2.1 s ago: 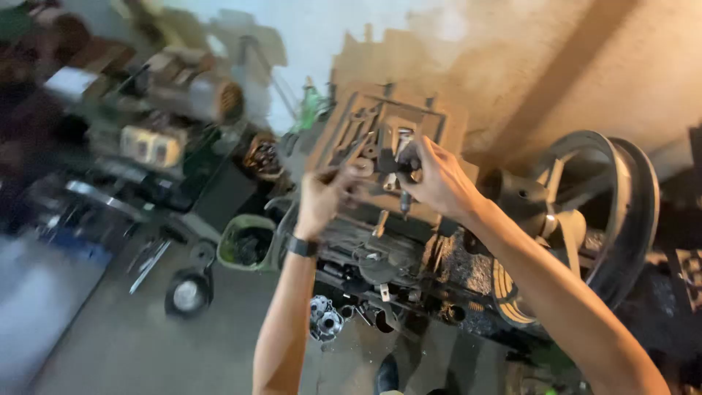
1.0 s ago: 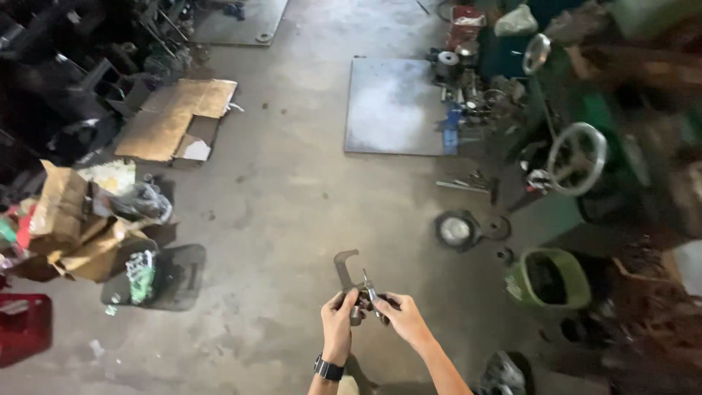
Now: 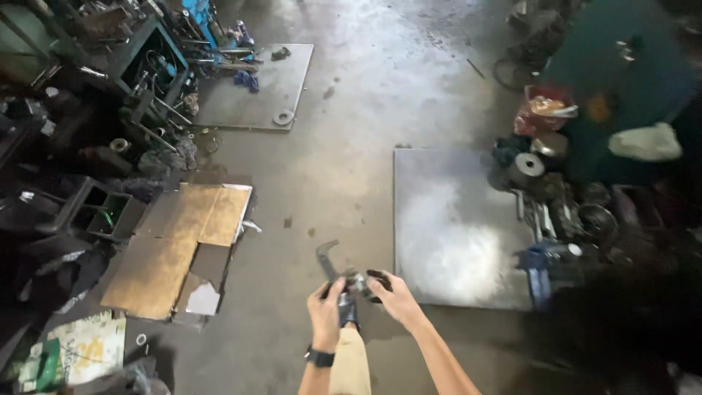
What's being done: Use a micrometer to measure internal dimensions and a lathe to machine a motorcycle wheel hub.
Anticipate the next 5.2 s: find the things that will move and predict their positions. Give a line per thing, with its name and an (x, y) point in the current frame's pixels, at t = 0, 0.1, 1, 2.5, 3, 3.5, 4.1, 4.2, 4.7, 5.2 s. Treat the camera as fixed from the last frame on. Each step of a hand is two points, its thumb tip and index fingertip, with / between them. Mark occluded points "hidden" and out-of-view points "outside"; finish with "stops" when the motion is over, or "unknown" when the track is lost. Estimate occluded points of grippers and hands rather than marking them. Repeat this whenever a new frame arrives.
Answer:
outside micrometer: (338, 274) (340, 244) (364, 33) outside outside outside outside outside outside outside
cylindrical steel bushing: (343, 300) (345, 266) (363, 42) outside hidden hidden outside outside outside outside
left hand: (340, 283)/(344, 280) (342, 248)/(345, 246) (363, 33)/(366, 37) outside unknown
right hand: (371, 280)/(366, 275) (363, 254)/(360, 254) (406, 28)/(403, 33) outside outside outside outside outside outside outside

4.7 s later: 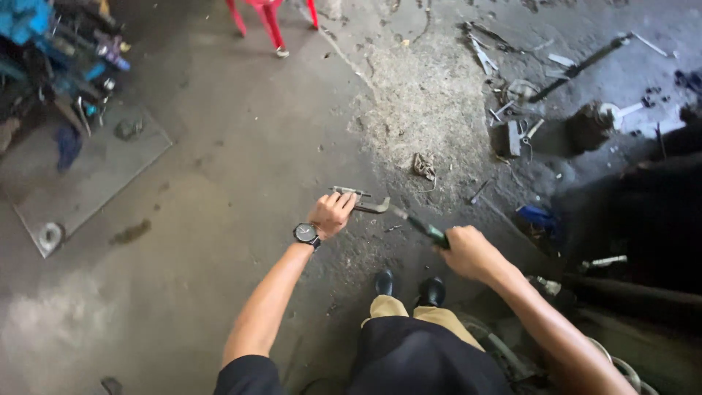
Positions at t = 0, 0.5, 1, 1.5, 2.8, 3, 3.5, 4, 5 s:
outside micrometer: (359, 203) (440, 179) (495, 163) (445, 160) outside outside outside outside outside
cylindrical steel bushing: (404, 202) (442, 195) (484, 187) (452, 190) outside outside outside outside outside
green air blow gun with coiled hose: (429, 230) (496, 246) hidden hidden hidden hidden hidden hidden hidden
left hand: (348, 208)/(352, 193) (438, 186)/(427, 192) (512, 175)/(510, 157) (436, 167)/(445, 165) outside outside outside outside outside
right hand: (434, 251)/(448, 249) (500, 272)/(503, 262) unknown

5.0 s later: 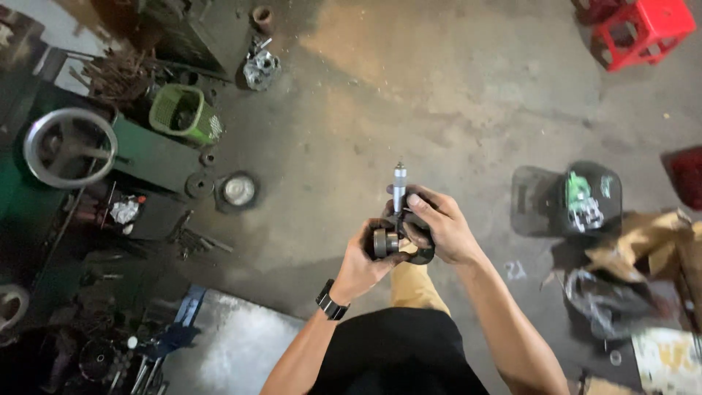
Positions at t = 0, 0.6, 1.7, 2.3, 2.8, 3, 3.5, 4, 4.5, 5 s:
outside micrometer: (408, 223) outside outside outside outside outside outside outside outside outside
cylindrical steel bushing: (384, 241) (375, 8) outside outside outside outside outside outside outside outside
left hand: (404, 256)/(393, 226) (392, 14)/outside outside outside outside outside outside outside outside outside
right hand: (413, 196)/(392, 193) outside outside outside outside outside outside outside outside outside

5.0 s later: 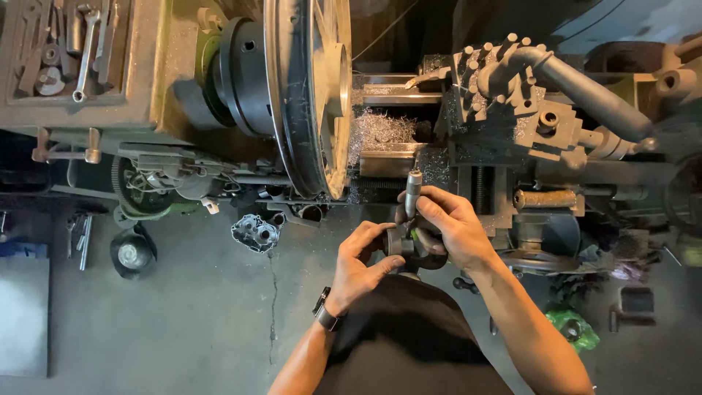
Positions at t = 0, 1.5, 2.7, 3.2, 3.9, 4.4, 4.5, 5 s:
outside micrometer: (417, 230) (419, 224) (414, 224) (416, 224) (416, 226) (403, 198) (392, 201) (353, 219)
cylindrical steel bushing: (399, 242) (400, 236) (394, 233) (395, 234) (396, 238) (297, 225) (190, 160) (65, 63)
left hand: (404, 262)/(396, 226) (404, 255)/(397, 220) (398, 250)/(389, 220) (398, 251)/(392, 223) (400, 256)/(393, 224) (315, 249)/(281, 212) (188, 189)/(160, 155) (106, 87)/(80, 69)
right hand: (421, 200)/(404, 199) (430, 187)/(404, 183) (424, 192)/(403, 178) (426, 189)/(402, 182) (426, 191)/(400, 185) (417, 171)/(392, 164) (408, 171)/(382, 162) (366, 186)/(349, 170)

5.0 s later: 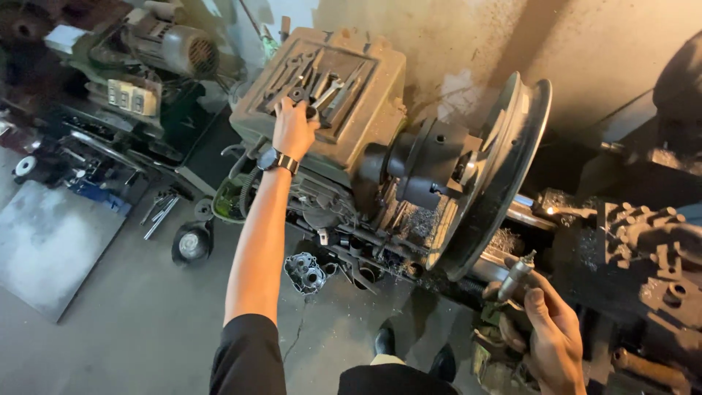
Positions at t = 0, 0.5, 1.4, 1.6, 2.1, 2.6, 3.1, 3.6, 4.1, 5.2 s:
outside micrometer: (506, 307) (521, 294) (588, 355) (587, 355) (582, 355) (559, 343) (463, 312) (251, 246) (238, 235) (291, 244)
cylindrical steel bushing: (301, 101) (305, 120) stops
left hand: (315, 124)/(307, 108) (473, 327)/(484, 303) (555, 394)/outside (552, 394)/outside outside (545, 390)/(549, 392) (458, 335)/(464, 325) (218, 236)/(235, 242) (208, 217)/(220, 233) (274, 228)/(284, 236)
right hand: (536, 284)/(511, 262) (570, 265)/(530, 243) (649, 310)/(632, 271) (636, 311)/(625, 272) (631, 314)/(622, 272) (629, 322)/(599, 301) (492, 321)/(490, 317) (364, 154)/(366, 144) (354, 108)/(361, 105) (485, 225)/(490, 217)

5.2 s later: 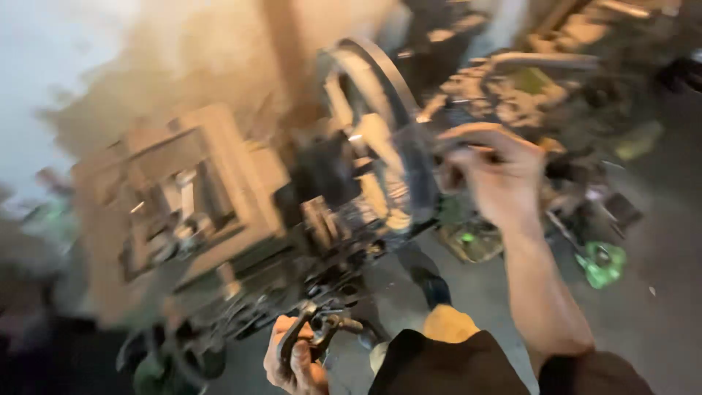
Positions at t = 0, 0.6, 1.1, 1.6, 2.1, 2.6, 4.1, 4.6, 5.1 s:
outside micrometer: (318, 329) (508, 216) (538, 196) (554, 187) (530, 189) (548, 189) (536, 203) (544, 199) (549, 198)
long steel inside calipers: hidden (569, 95) (698, 95) (658, 51) (636, 59) (627, 162) (588, 169) (591, 168) (600, 149)
left hand: (292, 337)/(302, 332) (496, 204)/(494, 211) (508, 180)/(519, 191) (531, 169)/(540, 177) (510, 170)/(520, 184) (531, 172)/(538, 171) (509, 175)/(521, 174) (516, 173)/(530, 174) (525, 170)/(538, 176)
right hand: (448, 149)/(447, 141) (574, 115)/(573, 114) outside (673, 44)/(686, 38) outside (698, 148)/(701, 146) (631, 154)/(631, 151) (630, 153)/(629, 151) (653, 141)/(648, 136)

